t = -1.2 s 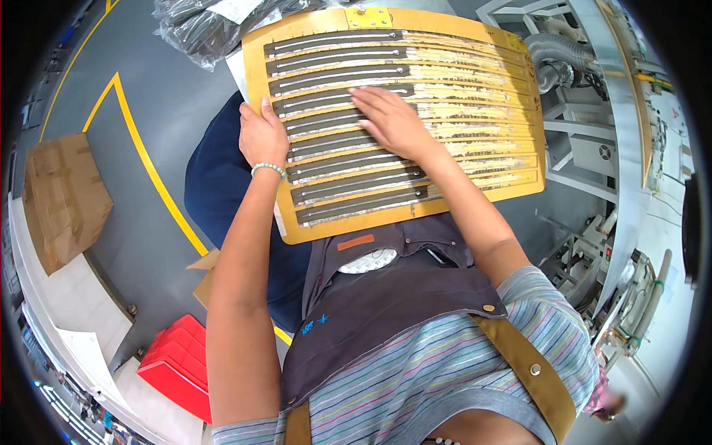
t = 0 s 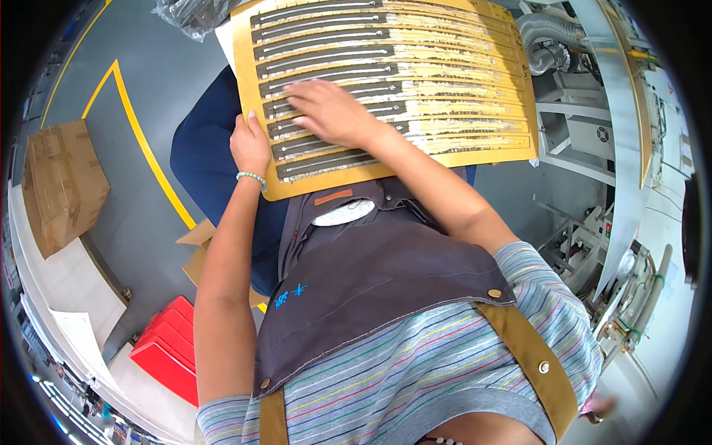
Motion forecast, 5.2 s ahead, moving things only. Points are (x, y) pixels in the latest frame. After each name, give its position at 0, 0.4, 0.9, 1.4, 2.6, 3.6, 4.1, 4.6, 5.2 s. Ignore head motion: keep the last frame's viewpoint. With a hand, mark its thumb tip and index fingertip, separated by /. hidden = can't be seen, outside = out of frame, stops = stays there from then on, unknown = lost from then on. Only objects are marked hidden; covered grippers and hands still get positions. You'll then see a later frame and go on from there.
yellow slotted template board with zippers: (392, 80) (391, 79) (393, 81) (395, 81) (398, 85) (397, 85) (398, 89) (400, 93) (395, 98)
left hand: (253, 112)/(254, 122) (252, 111)/(254, 120) (252, 109)/(255, 121) (254, 108)/(255, 119) (250, 105)/(253, 114) (280, 168)/(254, 148) (320, 182)/(323, 164) (279, 192)/(291, 173) (254, 155)/(241, 143)
right hand: (299, 122)/(292, 99) (338, 125)/(327, 98) (365, 143)/(356, 121) (312, 153)/(303, 125) (297, 181)/(285, 152) (333, 191)/(319, 166) (343, 178)/(328, 159) (409, 169)/(401, 150) (413, 163)/(408, 143)

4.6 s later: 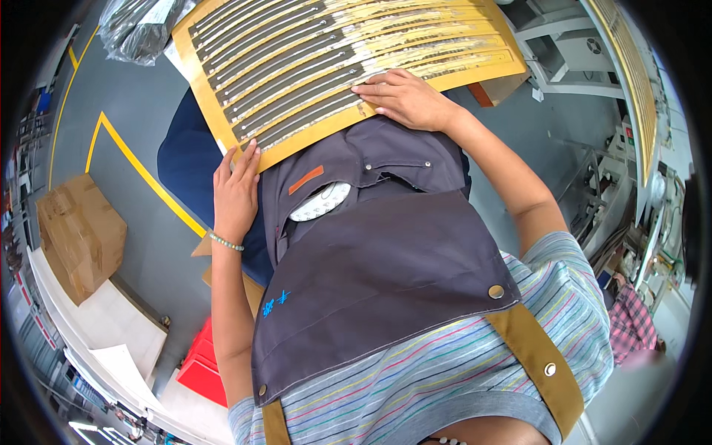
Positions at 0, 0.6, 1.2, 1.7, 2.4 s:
yellow slotted template board with zippers: (339, 40) (341, 49) (352, 39) (375, 68) (646, 134)
left hand: (254, 175)/(259, 152) (224, 148)/(213, 142) (219, 131)/(229, 131) (184, 244)/(193, 234) unknown
right hand: (378, 112)/(364, 96) (380, 105)/(368, 87) (497, 63)/(482, 52) (531, 131)/(521, 98) (604, 280)/(613, 265)

